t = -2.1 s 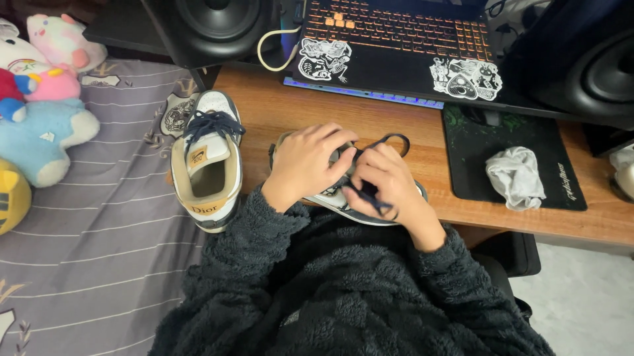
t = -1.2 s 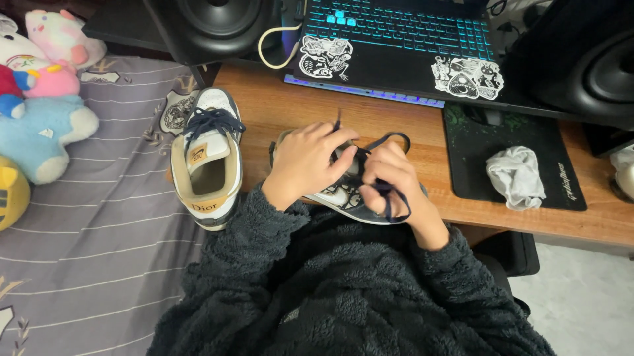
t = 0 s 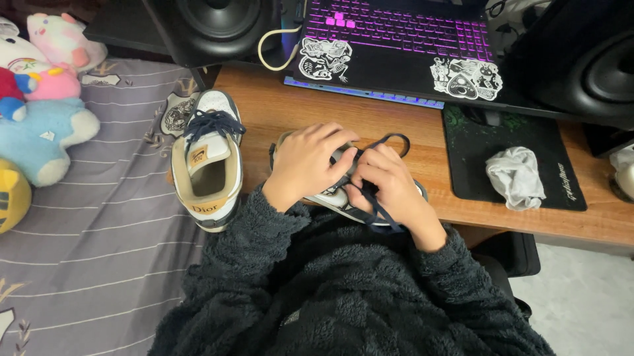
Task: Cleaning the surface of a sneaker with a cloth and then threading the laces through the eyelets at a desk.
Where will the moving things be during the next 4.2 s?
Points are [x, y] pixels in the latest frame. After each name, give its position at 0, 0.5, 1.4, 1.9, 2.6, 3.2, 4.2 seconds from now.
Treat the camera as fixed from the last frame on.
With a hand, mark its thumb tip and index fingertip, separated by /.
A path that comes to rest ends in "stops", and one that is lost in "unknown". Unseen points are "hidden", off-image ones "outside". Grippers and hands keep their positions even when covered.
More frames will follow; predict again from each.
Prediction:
navy shoelace: [374, 194] [372, 192] [391, 184] [382, 162] stops
left hand: [353, 152]/[355, 140] [353, 153]/[354, 141] [352, 153]/[354, 140] [353, 149]/[352, 141] [348, 150]/[344, 145] [346, 149]/[350, 141] [343, 152]/[337, 154]
right hand: [346, 187]/[363, 190] [345, 187]/[360, 189] [373, 176]/[385, 185] [454, 162]/[460, 140] [352, 158]/[355, 153] [358, 159]/[360, 163] [355, 158]/[359, 158]

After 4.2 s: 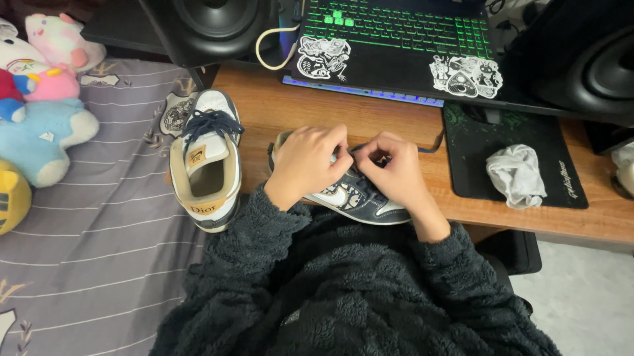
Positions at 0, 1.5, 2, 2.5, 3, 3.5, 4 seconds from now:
right hand: [355, 159]/[359, 159] [360, 147]/[359, 147] [360, 144]/[359, 145] [357, 147]/[358, 148] [356, 146]/[356, 145] [357, 146]/[355, 144] [355, 145]/[355, 139]

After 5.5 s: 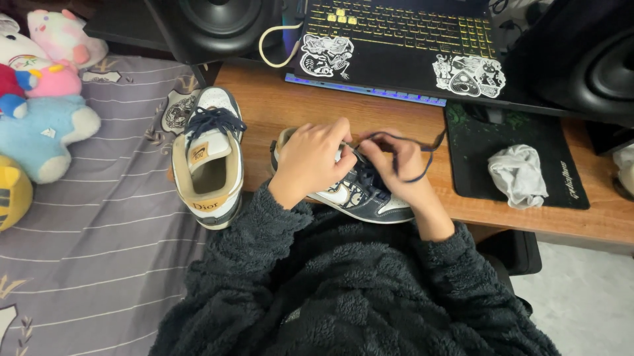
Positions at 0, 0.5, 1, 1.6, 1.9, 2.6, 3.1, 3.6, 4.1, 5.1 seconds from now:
navy shoelace: [390, 155] [385, 159] [380, 160] [383, 153] [382, 155] [377, 151] [377, 152] [372, 155] stops
right hand: [361, 141]/[361, 134] [368, 137]/[366, 131] [371, 136]/[369, 134] [390, 124]/[395, 116] [387, 130]/[415, 114] [351, 184]/[356, 180] [355, 183]/[363, 177] [356, 181]/[368, 180] [356, 182]/[373, 180] [359, 186]/[371, 187]

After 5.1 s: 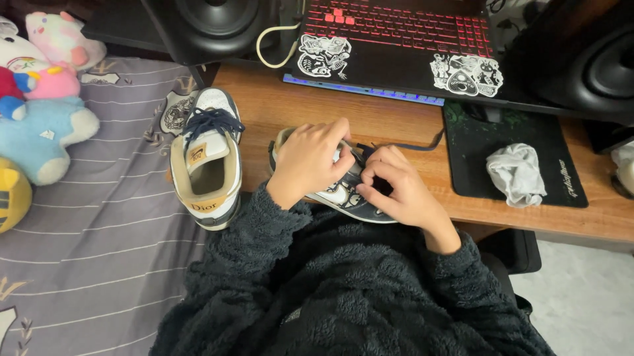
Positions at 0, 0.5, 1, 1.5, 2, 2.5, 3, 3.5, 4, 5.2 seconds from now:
navy shoelace: [369, 158] [368, 158] [368, 159] [370, 162] [371, 162] [373, 163] [373, 166] [376, 167] [386, 175] [388, 169]
left hand: [344, 150]/[344, 143] [345, 150]/[344, 144] [344, 150]/[343, 145] [345, 150]/[344, 143] [345, 150]/[344, 144] [346, 151]/[345, 143] [345, 150]/[344, 143] [344, 149]/[343, 143] [345, 150]/[344, 143] [361, 187]/[364, 165]
right hand: [358, 187]/[370, 187] [357, 187]/[367, 188] [355, 192]/[368, 191] [361, 196]/[376, 197] [365, 191]/[380, 197] [367, 193]/[382, 200] [364, 190]/[376, 195] [362, 185]/[373, 191] [363, 182]/[380, 183] [371, 168]/[382, 174]

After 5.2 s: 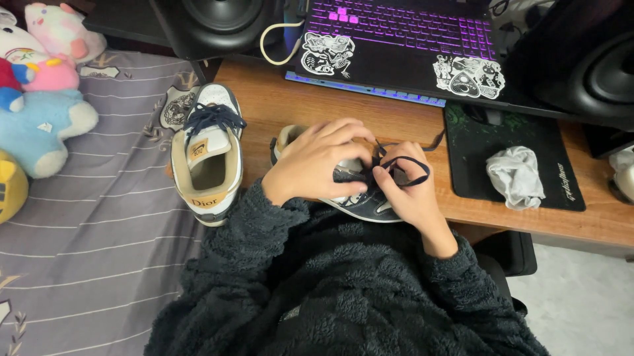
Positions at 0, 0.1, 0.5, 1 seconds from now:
left hand: [363, 185]/[366, 164] [362, 191]/[365, 173] [363, 189]/[364, 183] [363, 188]/[364, 185]
right hand: [373, 167]/[384, 173] [374, 165]/[385, 172] [406, 100]/[414, 69] [384, 87]/[396, 48]

